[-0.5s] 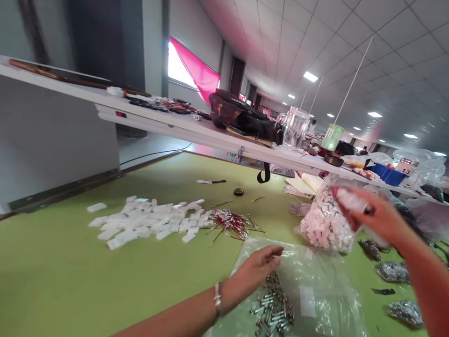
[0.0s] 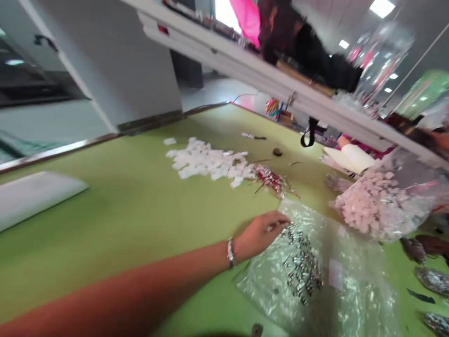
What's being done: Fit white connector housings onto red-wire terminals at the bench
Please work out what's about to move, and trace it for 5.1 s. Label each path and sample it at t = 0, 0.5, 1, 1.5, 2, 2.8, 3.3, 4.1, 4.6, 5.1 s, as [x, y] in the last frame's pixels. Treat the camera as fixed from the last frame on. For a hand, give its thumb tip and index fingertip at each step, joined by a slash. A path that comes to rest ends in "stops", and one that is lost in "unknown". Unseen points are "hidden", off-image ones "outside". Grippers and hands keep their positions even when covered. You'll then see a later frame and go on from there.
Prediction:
flat clear bag with metal fuses: [319, 273] [322, 282] [321, 272] [329, 241] [325, 247] stops
pile of red wires with terminals: [270, 179] [270, 179] [270, 179] [270, 179] [270, 179] [256, 202] [268, 208] [259, 201] [256, 208] [256, 208]
pile of white connector housings: [209, 161] [209, 161] [209, 161] [209, 161] [209, 161] [209, 161] [215, 167] [213, 185] [201, 183] [201, 183]
left hand: [286, 227]/[290, 227] [292, 298]/[306, 254] [292, 320]/[309, 284] [315, 258]/[322, 241] [271, 233]/[276, 223] [235, 196]/[237, 177] [199, 134]/[202, 138] [217, 170]/[220, 165] [219, 217]/[216, 219] [246, 220]/[250, 222]

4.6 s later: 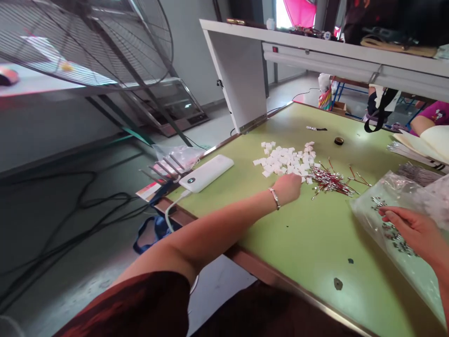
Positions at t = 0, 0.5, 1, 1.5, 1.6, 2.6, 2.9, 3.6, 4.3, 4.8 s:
red wire with metal terminals: hidden hidden hidden [340, 218] [343, 219] [338, 229] stops
left hand: [299, 187]/[297, 189] [322, 191]/[324, 194] [329, 196]/[328, 200] [343, 221]/[342, 230] [344, 224]/[342, 234] [311, 195]/[319, 202] [330, 210]/[328, 214] [338, 210]/[340, 216] [341, 199]/[338, 199] [337, 226]/[355, 219]
right hand: [387, 214]/[380, 211] [394, 225]/[390, 224] [386, 220]/[385, 222] [358, 224]/[355, 219] [354, 223]/[351, 223] [368, 226]/[362, 228] [383, 223]/[383, 229] [356, 221]/[351, 223] [345, 226]/[341, 230] [346, 228]/[342, 231]

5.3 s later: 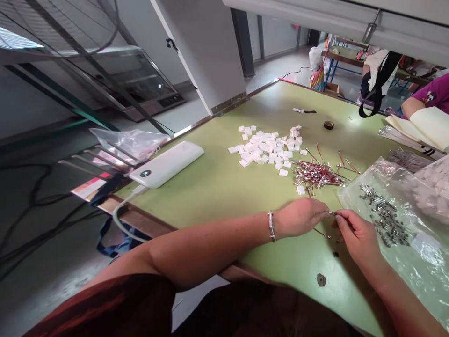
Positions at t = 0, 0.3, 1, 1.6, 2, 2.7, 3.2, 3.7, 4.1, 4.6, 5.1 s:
red wire with metal terminals: [327, 213] [328, 228] [310, 239] [310, 239] [310, 239] [310, 239] [310, 239] [310, 239] [310, 239] hidden hidden
red wire with metal terminals: hidden hidden hidden [322, 208] [327, 212] [317, 221] [307, 232] [307, 232] [307, 232] hidden hidden
red wire with metal terminals: hidden hidden hidden hidden hidden hidden hidden [300, 164] [307, 168] [324, 207] [327, 211]
left hand: [328, 214]/[325, 220] [322, 228]/[324, 230] [321, 204]/[315, 207] [318, 209]/[321, 213] [327, 215]/[326, 225] [322, 208]/[320, 206] [317, 187]/[318, 191] [306, 164]/[305, 166] [311, 172]/[319, 174] [328, 210]/[328, 214] [329, 213]/[330, 218]
right hand: [338, 218]/[332, 220] [335, 227]/[336, 242] [385, 209]/[381, 208] [363, 211]/[361, 210] [337, 214]/[331, 215] [328, 227]/[323, 231] [371, 208]/[370, 209] [380, 215]/[381, 215] [381, 206]/[381, 208] [336, 211]/[332, 214] [336, 214]/[333, 219]

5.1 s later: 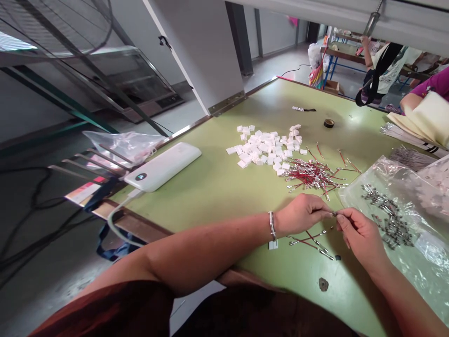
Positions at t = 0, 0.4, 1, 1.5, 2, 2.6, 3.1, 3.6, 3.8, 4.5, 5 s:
red wire with metal terminals: [328, 213] [328, 222] hidden hidden hidden hidden hidden hidden hidden hidden hidden
red wire with metal terminals: hidden hidden hidden [319, 188] [328, 208] [330, 227] hidden hidden hidden hidden hidden
red wire with metal terminals: hidden hidden hidden hidden hidden hidden hidden [324, 186] [327, 209] [330, 228] hidden
left hand: [331, 215]/[331, 220] [328, 221]/[329, 225] [322, 198]/[320, 197] [326, 190]/[325, 195] [330, 210]/[329, 214] [324, 223]/[325, 228] [321, 209]/[318, 212] [320, 190]/[326, 190] [330, 209]/[331, 214] [332, 225]/[332, 227] [317, 198]/[318, 205]
right hand: [337, 216]/[334, 221] [335, 223]/[337, 234] [350, 219]/[345, 223] [381, 219]/[380, 220] [375, 210]/[373, 212] [336, 225]/[339, 238] [368, 216]/[366, 219] [378, 208]/[378, 210] [353, 216]/[349, 216] [336, 226]/[338, 241] [378, 210]/[376, 210]

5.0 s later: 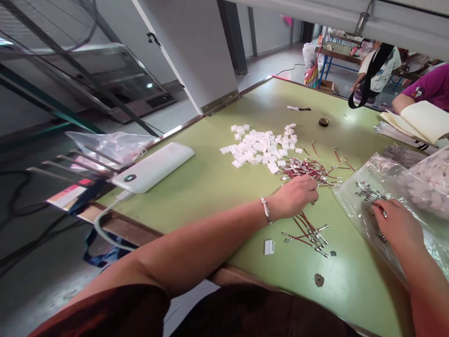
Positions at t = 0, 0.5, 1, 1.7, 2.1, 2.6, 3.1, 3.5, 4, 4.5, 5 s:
red wire with metal terminals: hidden [294, 161] [322, 208] [319, 216] hidden hidden hidden hidden hidden hidden hidden
red wire with metal terminals: hidden hidden hidden hidden hidden [307, 169] [308, 188] [313, 195] [320, 204] [322, 211] [322, 216]
left hand: [313, 196]/[313, 203] [297, 160]/[297, 161] [326, 210]/[324, 217] [320, 203]/[318, 204] [289, 177]/[292, 184] [305, 171]/[309, 174] [315, 191]/[312, 198] [318, 199]/[314, 204] [322, 205]/[321, 212] [322, 210]/[321, 217] [325, 210]/[318, 206]
right hand: [372, 206]/[370, 207] [370, 212]/[371, 217] [337, 214]/[333, 215] [331, 224]/[325, 227] [370, 210]/[368, 209] [375, 202]/[372, 199] [373, 199]/[372, 204] [376, 200]/[376, 202] [351, 209]/[345, 206] [332, 215]/[326, 216] [329, 221]/[325, 228]

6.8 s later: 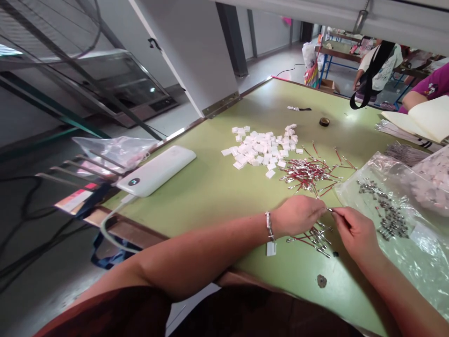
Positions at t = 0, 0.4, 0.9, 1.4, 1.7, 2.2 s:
small bunch of red wires with fuses: [314, 240] [314, 240] [310, 232] [302, 245] stops
left hand: [323, 210]/[315, 219] [311, 218]/[311, 224] [312, 217]/[307, 225] [291, 169]/[290, 174] [296, 179]/[294, 183] [329, 203]/[328, 190]
right hand: [334, 215]/[326, 214] [327, 220]/[323, 223] [323, 231]/[323, 232] [374, 208]/[374, 208] [371, 206]/[368, 208] [372, 205]/[369, 198]

